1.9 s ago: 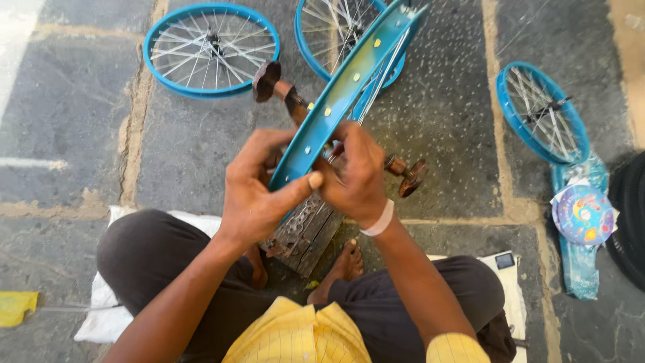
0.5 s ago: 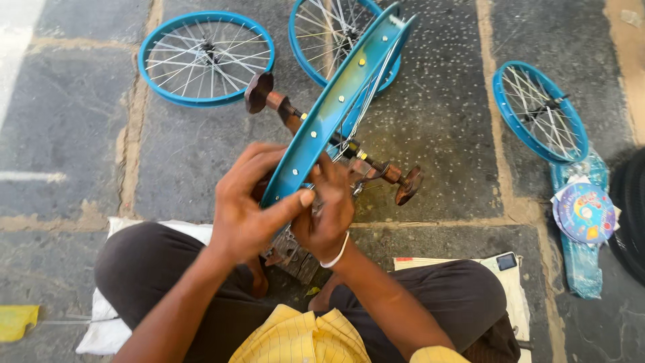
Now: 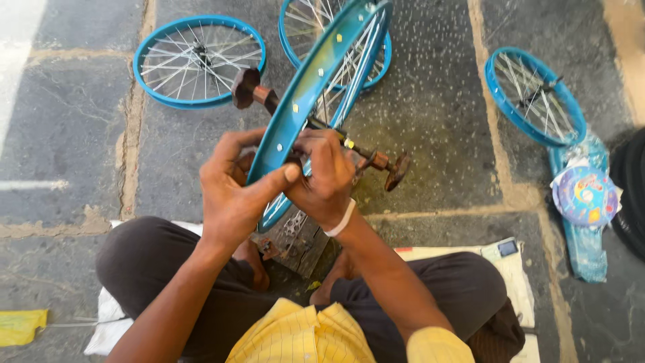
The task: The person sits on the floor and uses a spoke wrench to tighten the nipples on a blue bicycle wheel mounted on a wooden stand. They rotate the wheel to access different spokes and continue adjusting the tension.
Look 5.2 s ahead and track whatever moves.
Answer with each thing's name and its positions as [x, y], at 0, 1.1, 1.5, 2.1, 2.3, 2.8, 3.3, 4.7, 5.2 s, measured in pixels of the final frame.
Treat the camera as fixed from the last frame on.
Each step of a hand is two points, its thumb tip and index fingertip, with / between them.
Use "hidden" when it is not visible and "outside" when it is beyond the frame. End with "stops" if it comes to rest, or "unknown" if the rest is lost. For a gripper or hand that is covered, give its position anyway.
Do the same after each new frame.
blue spoked bicycle wheel: [319, 113] [301, 118] [319, 109] [332, 116] [331, 115] [330, 117] [330, 118] [302, 123] [299, 114]
round metal spoke wrench: hidden [371, 178] [339, 216] [295, 227] [272, 225] [268, 227] [266, 231] [285, 203] [284, 185]
left hand: [292, 169]/[275, 134] [198, 176]/[215, 178] [283, 130]/[279, 120] [305, 131]/[298, 129] [305, 130]/[296, 128] [307, 132]/[296, 130] [306, 132]/[297, 129] [227, 193]/[229, 219] [278, 201]/[266, 162]
right hand: [279, 156]/[300, 137] [367, 190]/[372, 181] [333, 228]/[338, 219] [290, 236]/[295, 235] [254, 235]/[274, 229] [257, 223]/[269, 225] [237, 227]/[266, 238] [286, 218]/[290, 193] [284, 189]/[267, 139]

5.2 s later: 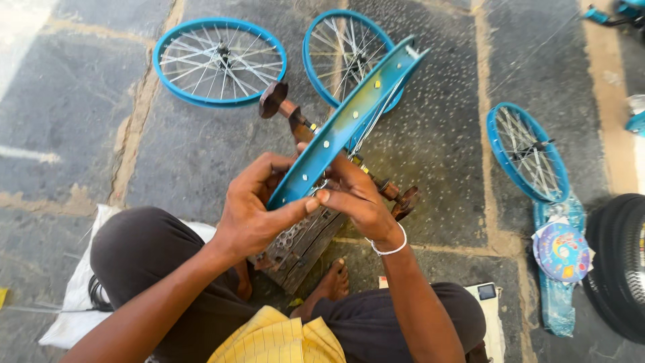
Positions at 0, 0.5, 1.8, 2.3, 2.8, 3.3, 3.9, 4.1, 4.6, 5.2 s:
blue spoked bicycle wheel: [345, 129] [349, 130] [348, 127] [349, 132] [349, 127] [347, 124] [353, 126] [355, 121] [346, 126] [347, 134]
round metal spoke wrench: [321, 189] hidden hidden hidden hidden hidden hidden [330, 174] [413, 155] [432, 162]
left hand: [313, 202]/[304, 167] [323, 205]/[323, 166] [318, 197]/[306, 159] [318, 200]/[305, 162] [318, 199]/[307, 165] [317, 195]/[305, 156] [315, 184]/[310, 159] [312, 170]/[310, 162] [296, 186]/[303, 183] [301, 188]/[307, 188]
right hand: [322, 192]/[311, 146] [313, 197]/[332, 175] [331, 187]/[326, 151] [313, 178]/[331, 163] [308, 174]/[335, 156] [316, 172]/[338, 162] [320, 178]/[337, 164] [324, 184]/[328, 168] [406, 155]/[416, 153] [423, 168]/[430, 168]

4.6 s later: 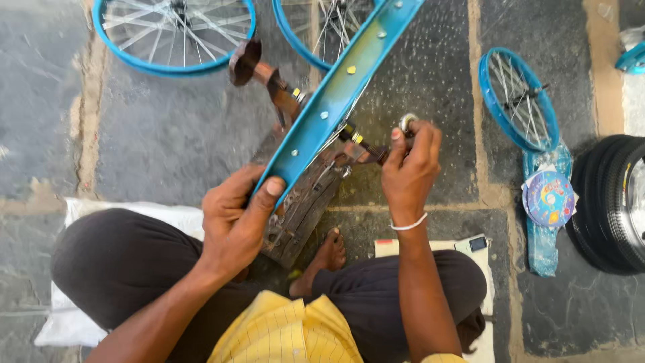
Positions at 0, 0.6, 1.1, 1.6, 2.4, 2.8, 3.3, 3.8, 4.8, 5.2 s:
blue spoked bicycle wheel: [331, 101] [337, 111] [344, 111] [344, 113] [328, 116] [332, 114] [336, 114] [340, 114] [282, 96] [282, 96]
round metal spoke wrench: [408, 124] [428, 130] [306, 192] [318, 202] stops
dark brown cloth: [471, 328] [471, 328] [471, 328] [471, 328] [471, 328] [471, 328] [471, 328] [471, 328] [435, 311] outside
left hand: [277, 181]/[285, 172] [282, 182]/[290, 177] [278, 171]/[282, 168] [301, 79]/[307, 85] [309, 80]/[311, 86] [307, 82]/[309, 92] [297, 86]/[303, 97] [286, 83]/[310, 96] [292, 205]/[284, 195] [287, 209]/[280, 200]
right hand: [401, 126]/[412, 122] [419, 139]/[426, 137] [302, 200]/[308, 191] [374, 159]/[384, 138] [361, 153]/[375, 137] [369, 144]/[373, 139] [366, 146]/[376, 142] [369, 145]/[376, 140] [429, 300]/[452, 304] outside

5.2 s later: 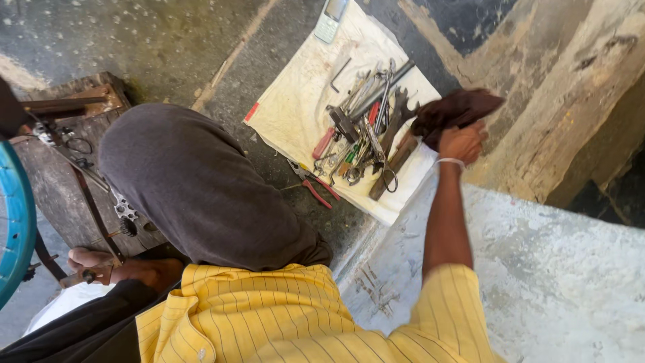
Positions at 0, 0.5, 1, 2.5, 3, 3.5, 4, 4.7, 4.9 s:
pliers with pink-red handles: [312, 184] hidden hidden outside outside outside outside outside outside
flat metal multi-hole spanner: [123, 205] [123, 205] [123, 205] outside outside outside outside outside outside
left hand: [107, 189]/[99, 184] [56, 260]/[47, 259] [181, 193]/[168, 184] outside outside outside outside outside outside
right hand: [457, 127]/[469, 126] [326, 175]/[326, 163] [323, 169]/[321, 156] [60, 123]/[75, 121] [13, 89]/[23, 103] [32, 92]/[75, 142] [1, 117]/[16, 133] outside [69, 258]/[20, 217]

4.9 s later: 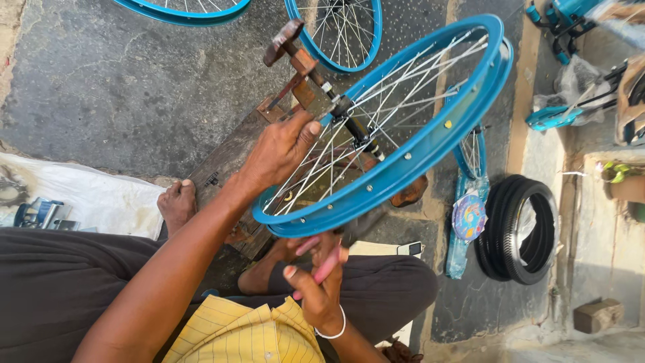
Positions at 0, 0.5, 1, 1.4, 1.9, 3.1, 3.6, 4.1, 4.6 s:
blue spoked bicycle wheel: [378, 129] [378, 129] [378, 129] [378, 129] [378, 129] [378, 129] [378, 129] [363, 128] [307, 124]
round metal spoke wrench: [287, 195] [287, 195] [287, 195] [287, 195] [287, 195] [287, 195] [287, 195] [277, 186] hidden
pliers with pink-red handles: [331, 252] [387, 250] [377, 228] [381, 219] [379, 208] [372, 193] [335, 228] [339, 185] [339, 185]
flat metal multi-hole spanner: [324, 114] [315, 108] [317, 106] [317, 104] [321, 102] [319, 103] [189, 125] hidden hidden
left hand: [316, 125]/[308, 130] [307, 122]/[301, 119] [307, 121]/[302, 122] [308, 120]/[304, 120] [315, 113]/[299, 126] [315, 111]/[295, 132] [182, 134]/[173, 137] [314, 54]/[325, 62] [120, 127]/[162, 139]
right hand: [290, 269]/[300, 224] [307, 260]/[318, 203] [324, 219]/[331, 178] [320, 199]/[309, 190] [306, 195]/[297, 197] [293, 194]/[297, 187] [296, 247]/[297, 241] [275, 198]/[276, 188] [282, 186]/[286, 182]

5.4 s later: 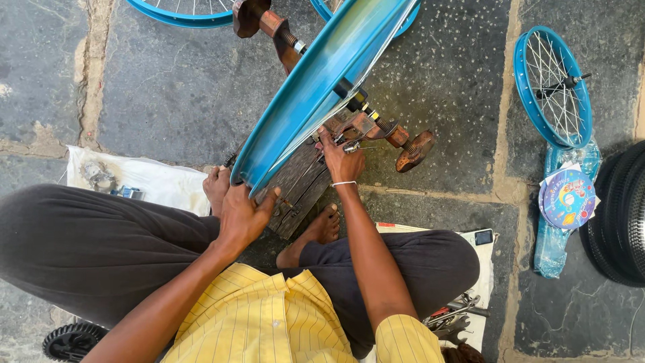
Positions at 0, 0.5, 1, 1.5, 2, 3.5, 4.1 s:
blue spoked bicycle wheel: [321, 81] [322, 81] [326, 77] [317, 81] [356, 54] [392, 99] [381, 88]
round metal spoke wrench: hidden hidden hidden hidden [325, 165] hidden [354, 118]
left hand: [276, 189]/[260, 173] [273, 184]/[255, 183] [319, 136]/[272, 65] [266, 186]/[255, 179] [280, 196]/[254, 141] [326, 172]/[302, 118] [327, 168]/[299, 70]
right hand: [318, 129]/[344, 137] [320, 131]/[336, 150] [325, 130]/[344, 140] [314, 128]/[325, 150] [320, 181]/[330, 164] [321, 156]/[321, 96] [336, 130]/[350, 107]

